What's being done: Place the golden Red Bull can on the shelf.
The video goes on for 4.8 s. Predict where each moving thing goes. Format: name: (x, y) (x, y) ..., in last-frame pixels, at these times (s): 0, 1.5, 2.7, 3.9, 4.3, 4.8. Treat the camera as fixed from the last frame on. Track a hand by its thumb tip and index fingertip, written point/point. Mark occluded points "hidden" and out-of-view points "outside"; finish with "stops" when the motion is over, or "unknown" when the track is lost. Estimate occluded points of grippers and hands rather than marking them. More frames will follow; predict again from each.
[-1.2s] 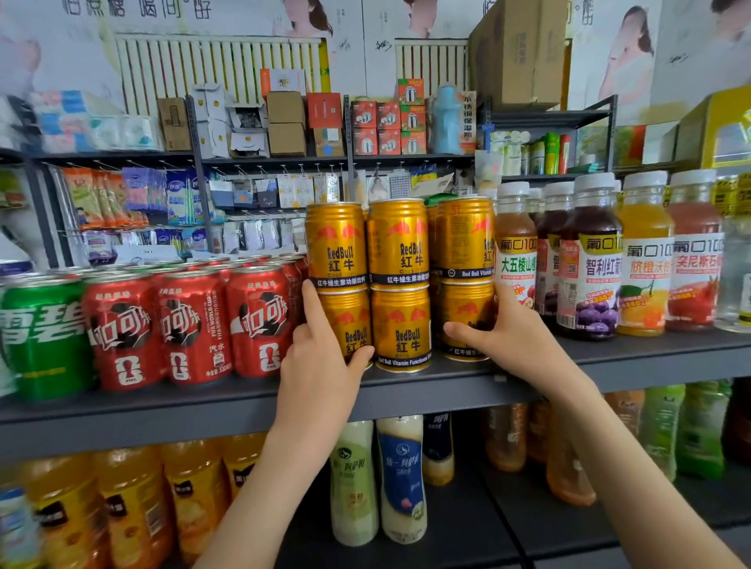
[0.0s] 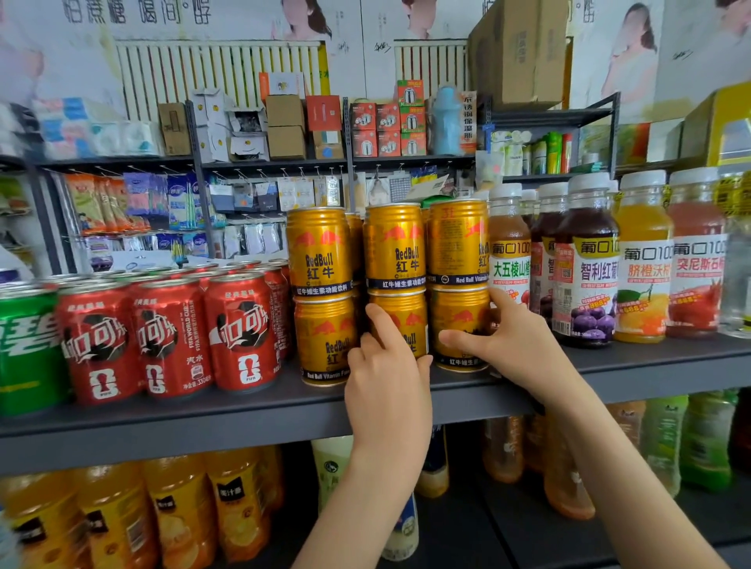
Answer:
golden Red Bull can: (326, 338) (331, 338) (339, 338) (352, 343) stops
golden Red Bull can: (319, 251) (324, 251) (337, 251) (341, 248) stops
left hand: (437, 386)/(373, 331) (356, 337)/(295, 298) (362, 308)/(301, 248) (353, 238)/(309, 177) (375, 245)/(324, 182) (395, 258)/(321, 185)
right hand: (439, 330)/(460, 287) (443, 322)/(464, 280) (457, 285)/(489, 235) (461, 200)/(461, 173) (452, 231)/(454, 214) (442, 249)/(463, 227)

